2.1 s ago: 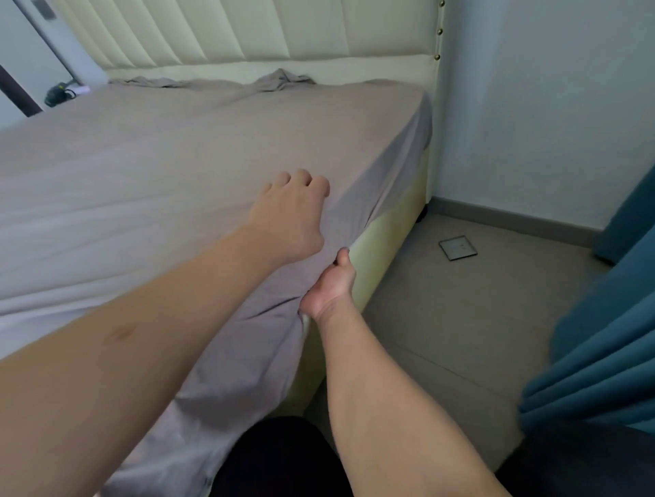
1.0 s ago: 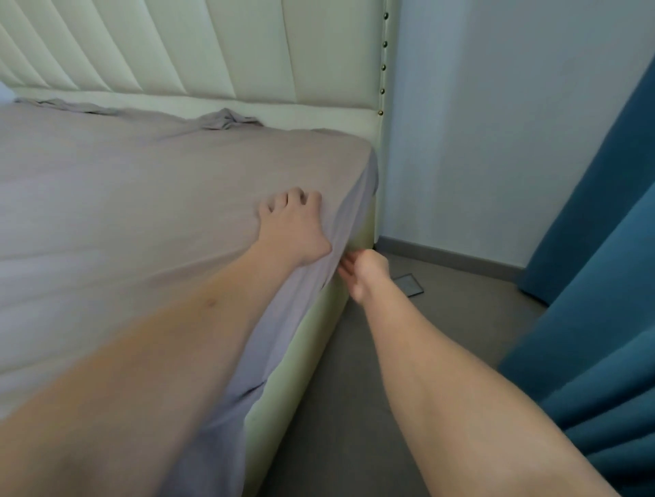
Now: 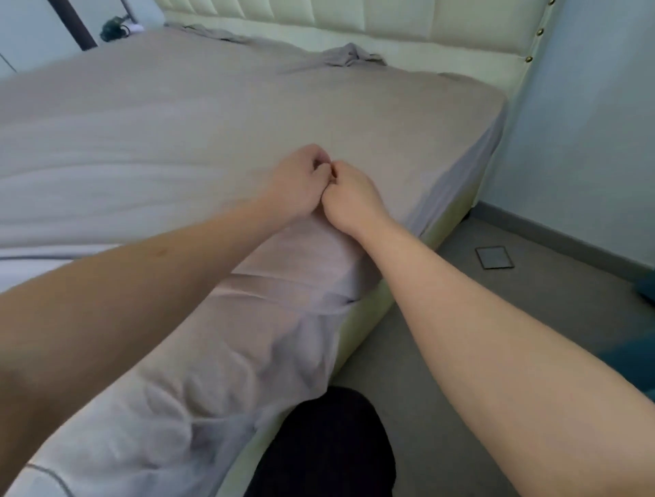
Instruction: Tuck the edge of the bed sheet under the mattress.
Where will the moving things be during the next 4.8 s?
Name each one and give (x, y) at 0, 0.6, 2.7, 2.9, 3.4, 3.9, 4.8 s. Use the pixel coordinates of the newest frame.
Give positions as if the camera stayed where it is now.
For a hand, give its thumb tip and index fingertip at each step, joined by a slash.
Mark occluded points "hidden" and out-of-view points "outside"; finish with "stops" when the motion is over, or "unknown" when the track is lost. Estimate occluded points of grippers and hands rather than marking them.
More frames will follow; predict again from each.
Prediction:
grey bed sheet: (225, 164) (137, 139) (35, 260) (72, 288) (87, 309) (107, 290) (145, 254)
left hand: (325, 169)/(327, 172) (240, 231)/(243, 220) outside/(119, 432) outside/(175, 414) outside/(180, 412) outside/(179, 408) (221, 401)/(265, 361)
right hand: (330, 184)/(323, 180) (278, 242)/(298, 213) outside outside outside (245, 482)/(275, 480) (283, 425)/(295, 420)

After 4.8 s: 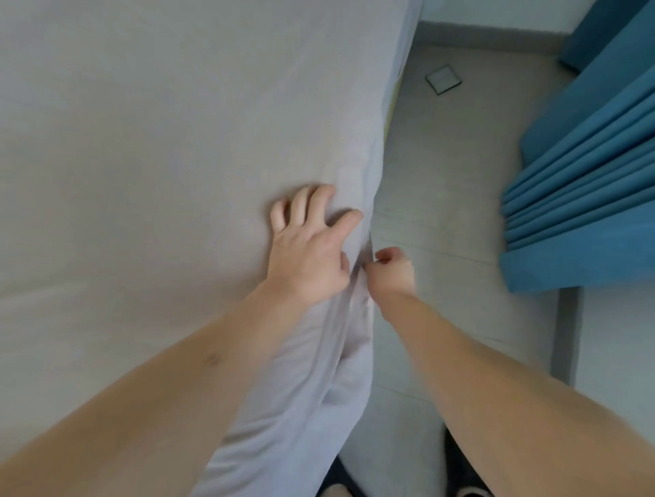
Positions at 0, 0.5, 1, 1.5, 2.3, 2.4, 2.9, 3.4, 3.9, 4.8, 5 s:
grey bed sheet: (184, 195) (215, 153) (256, 137) (235, 182) (202, 251) (196, 261) (209, 284) (211, 283) (204, 282) outside outside
left hand: (333, 265)/(347, 226) (349, 226)/(354, 226) (355, 247)/(349, 250) (412, 222)/(399, 221) (348, 354)/(355, 358) (344, 368)/(347, 374) (320, 392)/(326, 390) (302, 407)/(295, 397) (364, 392)/(360, 389) outside outside
right hand: (366, 268)/(371, 262) (346, 263)/(340, 265) (352, 265)/(337, 259) unknown

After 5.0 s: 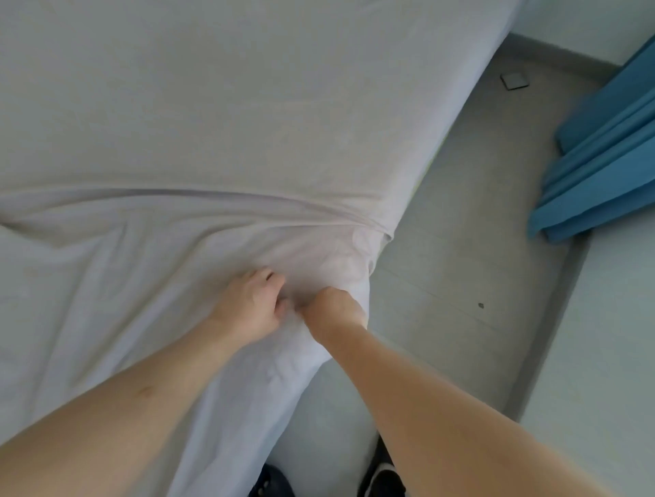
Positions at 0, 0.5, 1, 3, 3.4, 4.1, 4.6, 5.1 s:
grey bed sheet: (205, 184) (160, 205) (122, 262) outside (5, 487) (111, 430) (151, 412) (178, 419)
left hand: (282, 305)/(276, 296) (262, 350)/(268, 349) (225, 387)/(232, 378) outside outside outside outside outside
right hand: (307, 305)/(316, 310) (318, 361)/(320, 355) (275, 403)/(279, 414) outside outside outside outside outside

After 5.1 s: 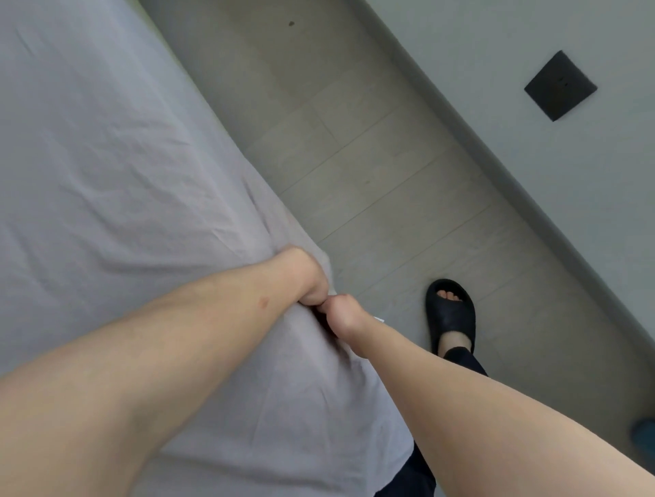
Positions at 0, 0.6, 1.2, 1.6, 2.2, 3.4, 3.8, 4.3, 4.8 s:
grey bed sheet: (133, 225) (108, 229) outside outside outside (17, 43) stops
left hand: (307, 291)/(300, 293) (341, 224)/(333, 225) (233, 122)/(230, 132) (166, 15)/(170, 31) outside outside outside/(102, 1) outside outside
right hand: (319, 310)/(313, 323) (346, 349)/(359, 358) (292, 160)/(286, 167) (246, 55)/(247, 67) outside (134, 24)/(125, 26) (128, 28)/(115, 36) (157, 37)/(162, 40) (117, 6)/(112, 14)

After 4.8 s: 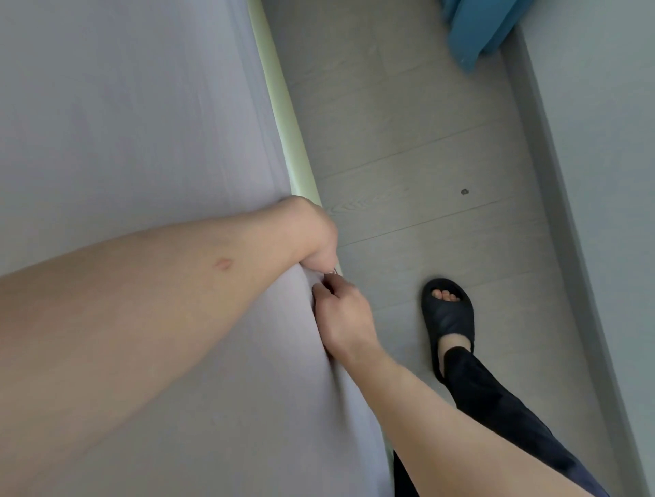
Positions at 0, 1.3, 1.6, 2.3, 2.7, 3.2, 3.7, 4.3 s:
grey bed sheet: (143, 174) (153, 275) (152, 286) (156, 335) (169, 421) outside outside outside
left hand: (319, 256)/(304, 258) (347, 379)/(343, 375) (361, 385)/(347, 379) (394, 440)/(398, 422) outside outside outside outside
right hand: (323, 285)/(315, 298) (368, 404)/(355, 405) (372, 395)/(357, 404) (376, 447)/(383, 467) outside outside outside outside

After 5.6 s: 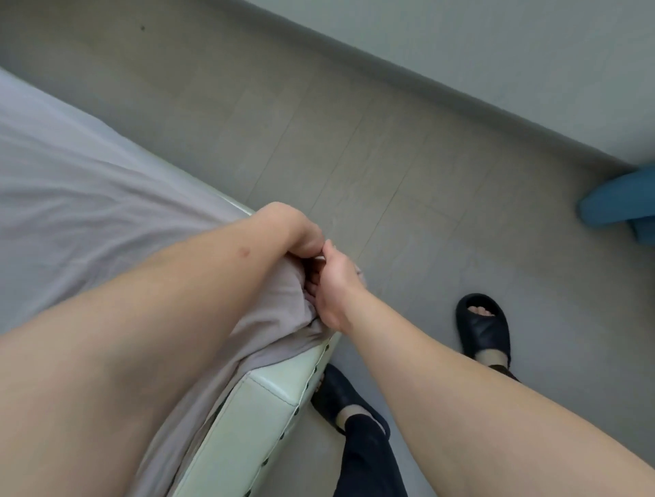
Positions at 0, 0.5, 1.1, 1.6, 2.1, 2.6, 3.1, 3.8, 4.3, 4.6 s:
grey bed sheet: (92, 200) (88, 195) (83, 190) (85, 187) outside outside outside outside outside outside

